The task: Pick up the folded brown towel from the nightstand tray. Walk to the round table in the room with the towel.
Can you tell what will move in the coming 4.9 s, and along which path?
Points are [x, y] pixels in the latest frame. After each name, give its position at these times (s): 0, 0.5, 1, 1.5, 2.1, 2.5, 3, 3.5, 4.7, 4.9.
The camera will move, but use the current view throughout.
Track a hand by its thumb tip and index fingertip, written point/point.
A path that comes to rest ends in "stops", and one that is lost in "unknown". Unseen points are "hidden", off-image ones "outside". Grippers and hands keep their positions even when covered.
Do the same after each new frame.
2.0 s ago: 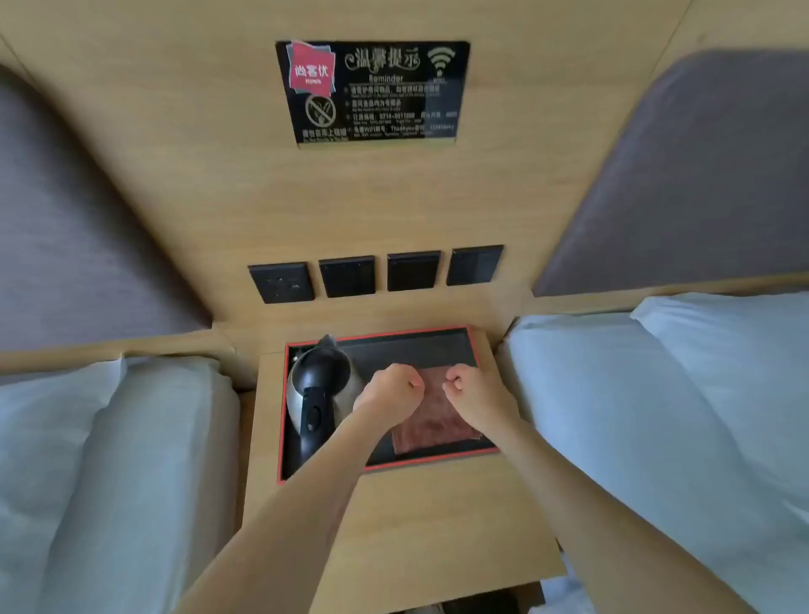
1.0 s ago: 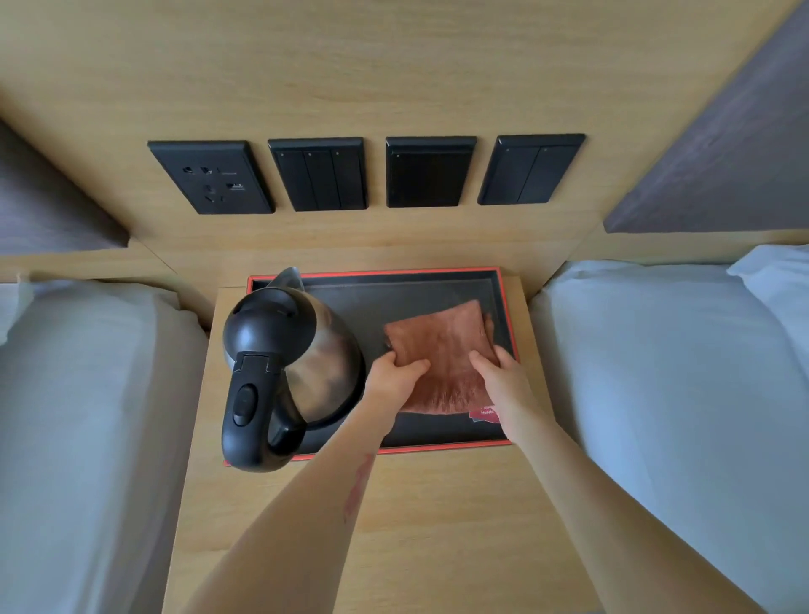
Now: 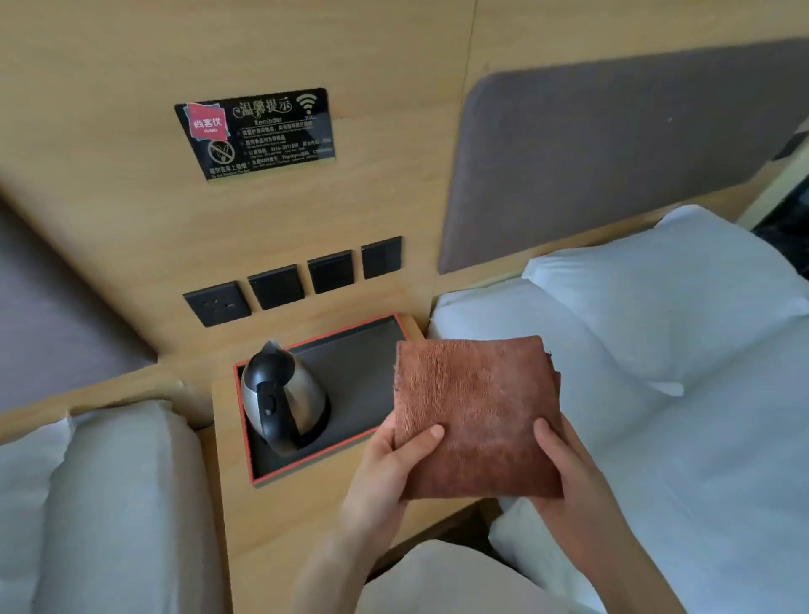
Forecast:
brown towel: [477, 417] outside hidden hidden hidden hidden hidden hidden hidden hidden
left hand: [445, 438]/[446, 406] outside/[611, 562] unknown
right hand: [531, 420]/[520, 393] outside unknown

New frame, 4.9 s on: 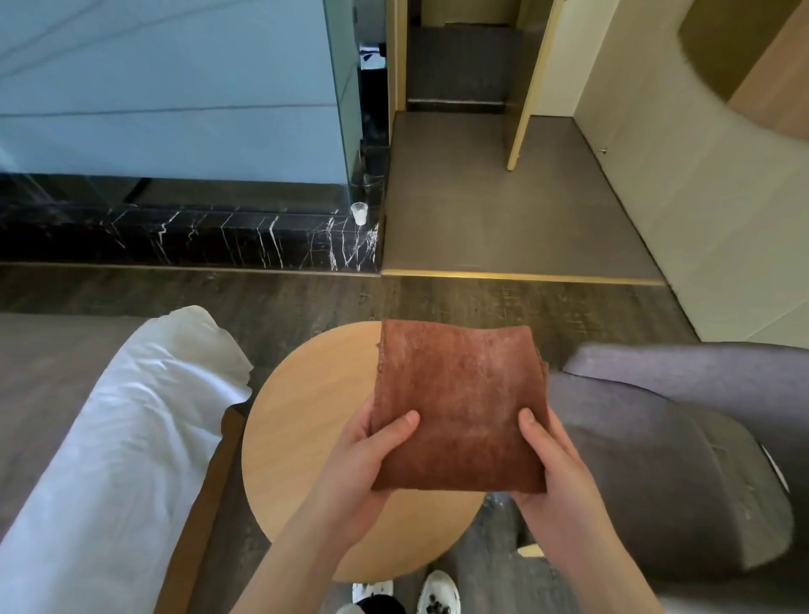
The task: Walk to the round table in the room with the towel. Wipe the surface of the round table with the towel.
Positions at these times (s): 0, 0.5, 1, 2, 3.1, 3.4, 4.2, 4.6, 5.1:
brown towel: [460, 406] [425, 408] [413, 429] [411, 461] [411, 423] [489, 419] [490, 383] [415, 399] [466, 407]
left hand: [424, 419]/[427, 386] [400, 420]/[403, 398] [401, 442]/[401, 426] [407, 467]/[398, 434] [400, 457]/[394, 448] [402, 456]/[397, 434] [401, 449]/[396, 435] [400, 459]/[396, 436] [401, 458]/[396, 435]
right hand: [514, 408]/[509, 386] [456, 418]/[455, 400] [428, 435]/[431, 417] [415, 489]/[428, 464] [425, 439]/[423, 421] [503, 439]/[504, 420] [505, 393]/[506, 381] [431, 414]/[427, 392] [473, 426]/[480, 405]

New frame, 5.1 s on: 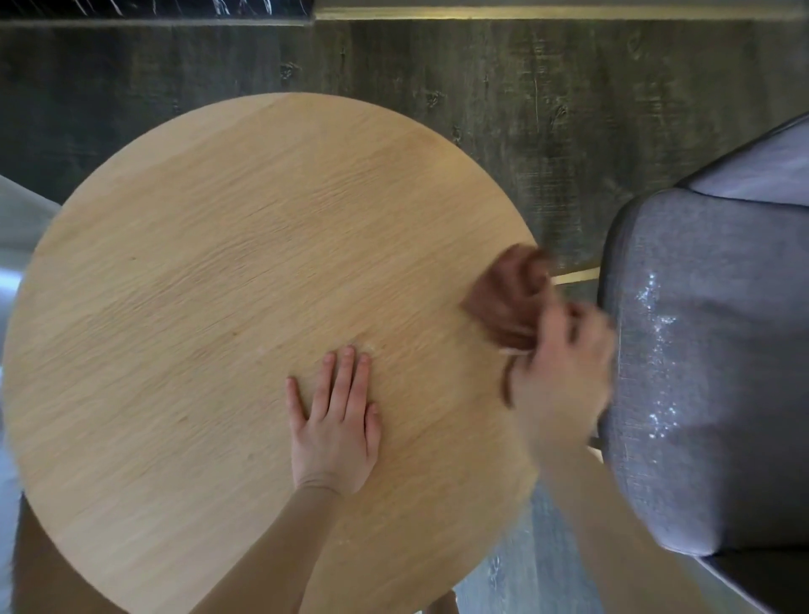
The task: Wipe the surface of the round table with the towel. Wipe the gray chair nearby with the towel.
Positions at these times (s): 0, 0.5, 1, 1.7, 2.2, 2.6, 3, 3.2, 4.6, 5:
brown towel: [512, 301] [562, 380] [556, 391] [598, 441] [700, 436] [698, 408] [748, 415] [667, 408] [693, 297] [668, 210]
left hand: [369, 404]/[356, 356] [366, 400]/[354, 352] [478, 433]/[500, 413] [623, 458]/[587, 403] [716, 440]/[679, 419] [706, 417]/[660, 374] [733, 438]/[724, 376] [653, 438]/[647, 381] [673, 315]/[677, 267] [654, 233]/[649, 180]
right hand: [533, 351]/[546, 295] [591, 429]/[596, 377] [558, 416]/[600, 370] [794, 525]/outside [763, 463]/[792, 379] [716, 464]/[725, 374] [718, 464]/[716, 382] [720, 466]/[726, 377] [716, 463]/[748, 375] [718, 464]/[750, 376]

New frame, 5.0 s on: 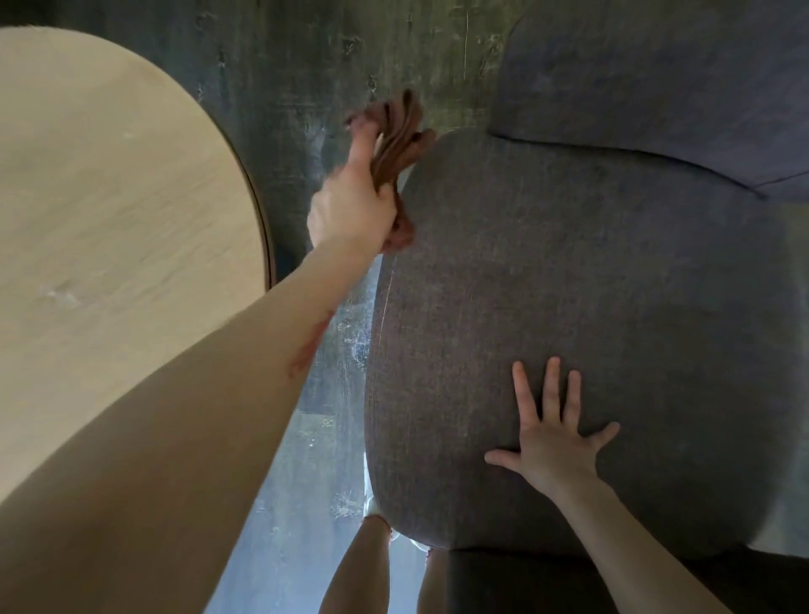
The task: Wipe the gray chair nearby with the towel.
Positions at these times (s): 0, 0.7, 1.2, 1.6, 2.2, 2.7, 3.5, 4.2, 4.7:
brown towel: [397, 154] [348, 275] [492, 418] [316, 447] [631, 332] hidden hidden hidden outside
left hand: [376, 182]/[369, 117] [346, 296]/[323, 240] [470, 458]/[478, 392] [306, 464]/[287, 403] [669, 397]/[554, 295] unknown
right hand: [477, 455]/[524, 360] [477, 454]/[525, 361] [480, 449]/[518, 363] [488, 451]/[530, 368] [691, 454]/[676, 336] unknown

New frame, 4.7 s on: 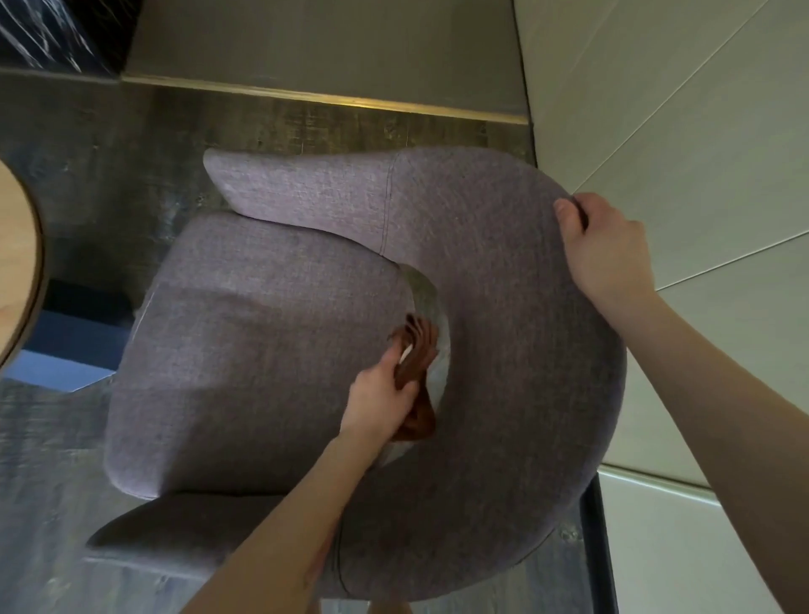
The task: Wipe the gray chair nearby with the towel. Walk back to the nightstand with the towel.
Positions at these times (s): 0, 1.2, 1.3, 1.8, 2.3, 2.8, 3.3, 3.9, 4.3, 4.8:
brown towel: [416, 372] [518, 308] [497, 329] [531, 201] [431, 379] [510, 388] [335, 321] hidden hidden hidden
left hand: [414, 373]/[406, 326] [521, 326]/[501, 279] [482, 347]/[475, 299] [531, 209]/[504, 170] [422, 381]/[419, 351] [498, 407]/[500, 351] [340, 317]/[319, 298] unknown
right hand: [566, 193]/[568, 205] [563, 200]/[566, 204] [559, 200]/[566, 202] [568, 199]/[567, 207] [569, 197]/[568, 199] [573, 196]/[569, 201] [539, 269]/[589, 214] unknown

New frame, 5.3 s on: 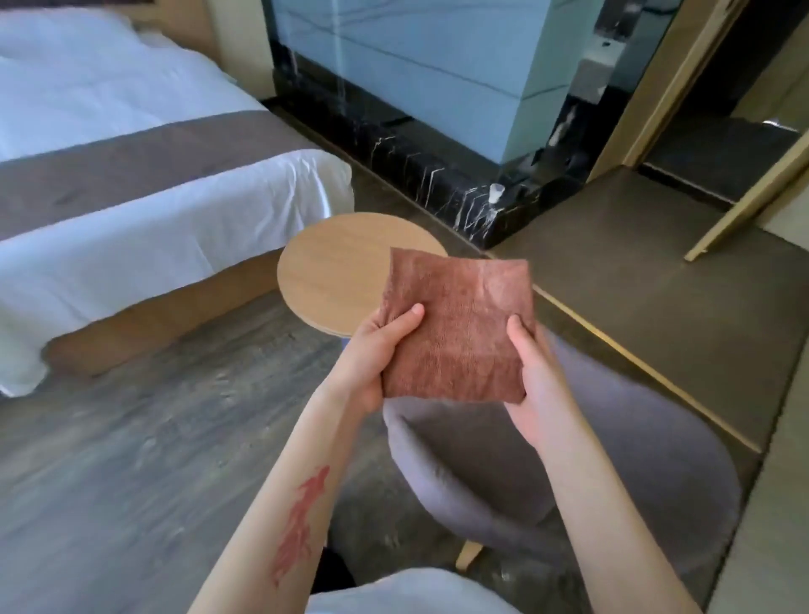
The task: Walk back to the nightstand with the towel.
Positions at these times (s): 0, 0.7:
brown towel: [456, 325] outside
left hand: [427, 307]/[434, 301] outside
right hand: [508, 311]/[501, 303] outside

